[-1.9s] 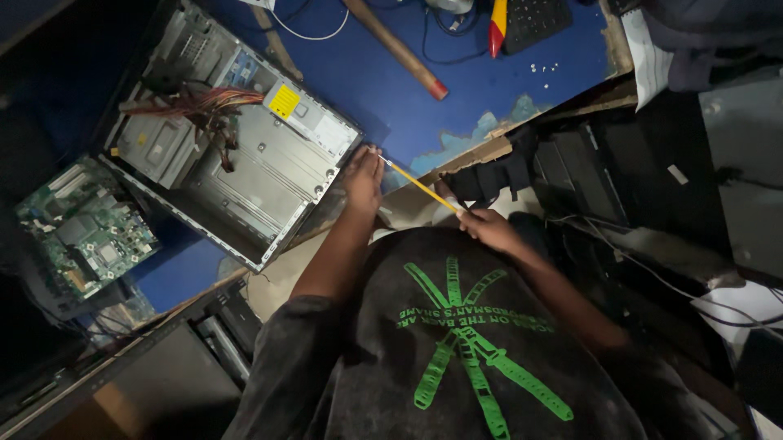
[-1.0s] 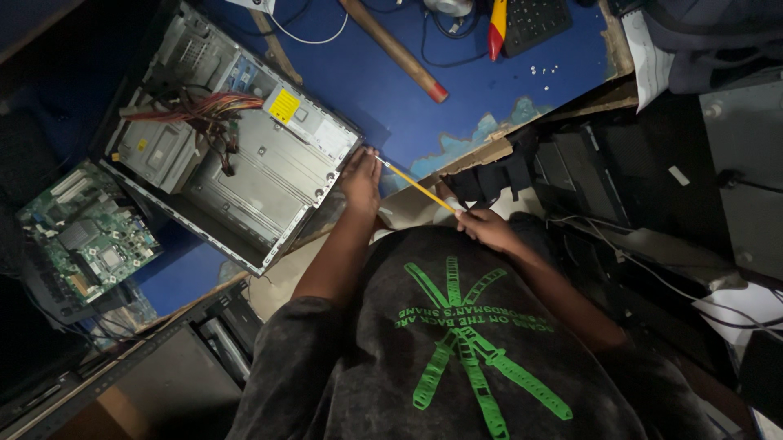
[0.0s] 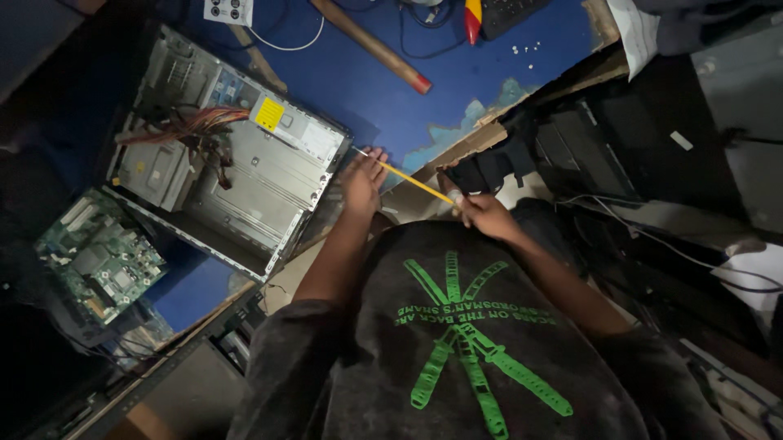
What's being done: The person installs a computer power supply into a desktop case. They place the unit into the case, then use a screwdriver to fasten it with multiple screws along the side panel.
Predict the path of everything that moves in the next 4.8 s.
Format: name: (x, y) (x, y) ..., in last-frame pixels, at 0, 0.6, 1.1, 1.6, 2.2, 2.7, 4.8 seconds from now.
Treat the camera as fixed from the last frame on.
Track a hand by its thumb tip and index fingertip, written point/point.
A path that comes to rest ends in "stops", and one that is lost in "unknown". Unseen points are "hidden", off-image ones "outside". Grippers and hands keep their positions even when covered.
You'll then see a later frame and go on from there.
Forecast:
long yellow screwdriver: (422, 186) (421, 182) (438, 180) (446, 180) (457, 182) (462, 201) (411, 200)
small silver screw: hidden hidden hidden hidden (393, 140) (386, 172) hidden
left hand: (371, 153)/(369, 147) (370, 151)/(373, 145) (373, 155)/(370, 150) (386, 141)/(376, 127) (386, 138)/(389, 134) (378, 168)/(383, 167) (349, 151)/(342, 144)
right hand: (454, 200)/(454, 216) (453, 187)/(449, 210) (471, 193)/(471, 215) (482, 197)/(481, 219) (497, 197)/(498, 221) (508, 210)/(515, 232) (442, 216)/(445, 239)

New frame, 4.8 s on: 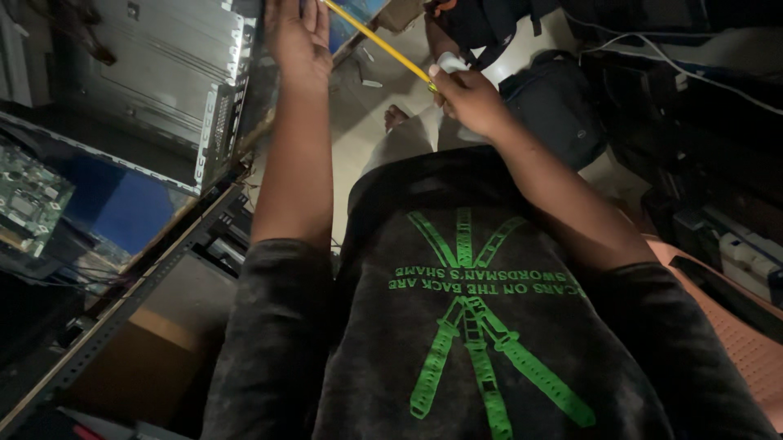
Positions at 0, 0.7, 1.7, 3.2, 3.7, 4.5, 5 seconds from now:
long yellow screwdriver: (389, 49) (397, 40) (393, 26) (391, 39) stops
right hand: (433, 69)/(439, 105) (433, 84)/(450, 77) (444, 70)/(458, 62) (446, 69)/(444, 91) stops

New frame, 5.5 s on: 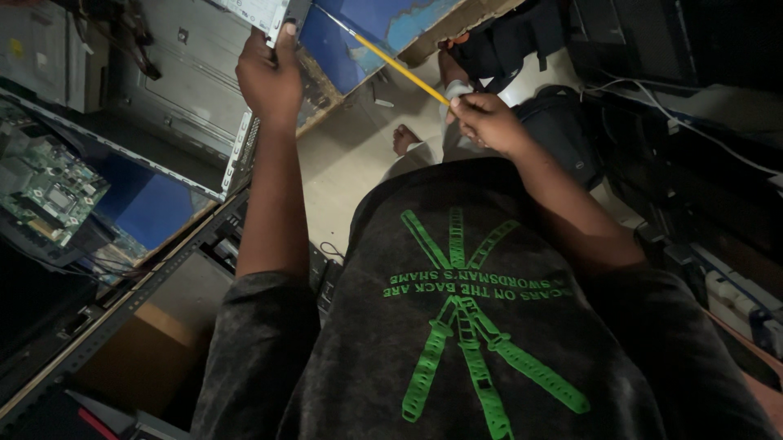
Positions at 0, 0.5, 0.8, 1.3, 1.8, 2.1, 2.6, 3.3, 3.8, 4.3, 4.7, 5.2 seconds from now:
long yellow screwdriver: (406, 72) (405, 73) (406, 73) (408, 67) (410, 61) (411, 60) (413, 60) (412, 61) (415, 53) (408, 55) stops
grey power supply with yellow label: (257, 10) (256, 10) (257, 9) (255, 7) (256, 1) outside outside outside (239, 6) outside stops
right hand: (454, 101)/(451, 122) (453, 102)/(449, 124) (447, 113)/(452, 114) (457, 85)/(458, 112) (457, 83)/(460, 108) (454, 101)/(465, 97) (459, 94)/(467, 101) (457, 92)/(466, 101) (461, 94)/(472, 93) (455, 95)/(461, 99) (458, 77)/(465, 89) (453, 83)/(460, 97)

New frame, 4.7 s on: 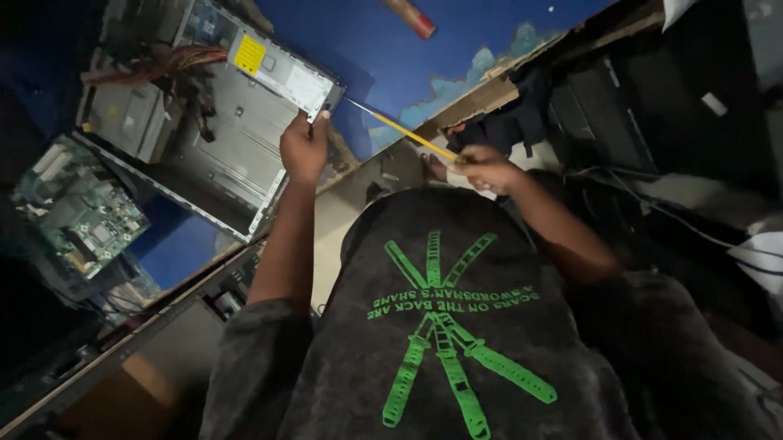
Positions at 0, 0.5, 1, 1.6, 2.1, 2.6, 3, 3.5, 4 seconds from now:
long yellow screwdriver: (415, 136) (411, 137) (418, 138) (411, 141) (406, 139) (406, 139) (424, 155) (438, 166) (445, 169)
grey power supply with yellow label: (284, 73) (282, 73) (281, 74) (282, 75) (287, 81) (292, 105) (316, 126) (316, 126) (328, 113)
left hand: (325, 114)/(316, 115) (324, 112)/(316, 112) (323, 113)/(315, 107) (323, 111)/(318, 111) (312, 112)/(306, 118) (308, 114)/(280, 95) (338, 159)/(329, 137) (305, 132)/(321, 121) (301, 105)/(304, 68)
right hand: (455, 158)/(461, 168) (451, 163)/(457, 174) (455, 153)/(461, 171) (444, 164)/(452, 178) (440, 168)/(449, 168) (442, 171)/(449, 155) (449, 186)/(453, 172) (443, 180)/(450, 169) (445, 179)/(454, 171)

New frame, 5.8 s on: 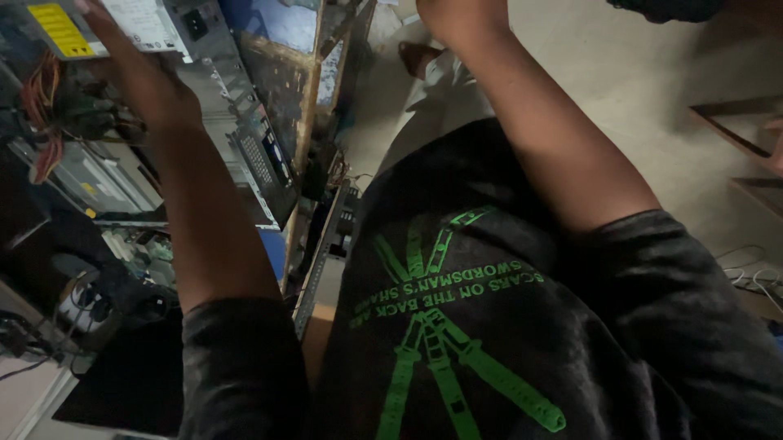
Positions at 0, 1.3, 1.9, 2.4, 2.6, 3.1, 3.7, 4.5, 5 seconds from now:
grey power supply with yellow label: (128, 27) (77, 1) (111, 21) (110, 28) (108, 25) (121, 22) (115, 23) (110, 25) outside
left hand: (91, 27)/(81, 35) (56, 6)/(47, 34) (81, 19)/(86, 24) (81, 30)/(92, 18) (78, 33)/(76, 16) (77, 21)/outside (87, 19)/(64, 6) (87, 29)/(80, 2) (167, 75)/(140, 68)

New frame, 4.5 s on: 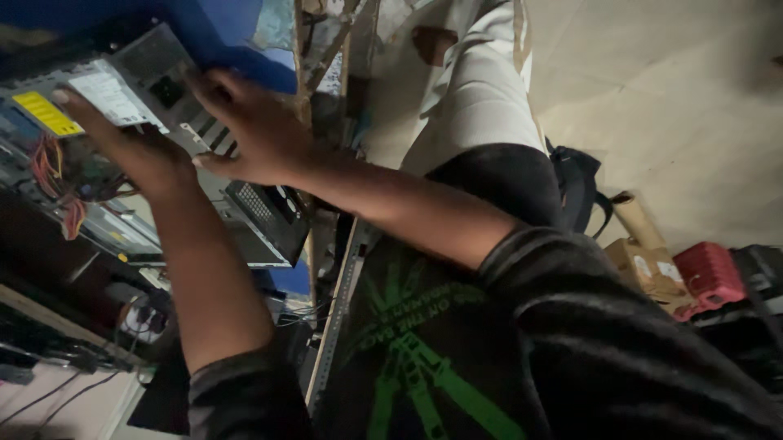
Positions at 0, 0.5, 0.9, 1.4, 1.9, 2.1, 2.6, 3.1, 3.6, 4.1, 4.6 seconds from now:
grey power supply with yellow label: (98, 98) (35, 100) stops
small silver screw: hidden hidden hidden hidden outside outside (210, 23) (200, 16) (194, 19) (164, 8) (164, 11)
left hand: (71, 115)/(70, 79) (136, 165)/(111, 162) outside outside outside (183, 4)/outside (205, 29)/(208, 22) (197, 22)/(201, 14) (181, 26)/(187, 7) (146, 4)/outside (152, 10)/outside
right hand: (201, 160)/(188, 68) outside outside outside outside outside outside outside outside outside outside

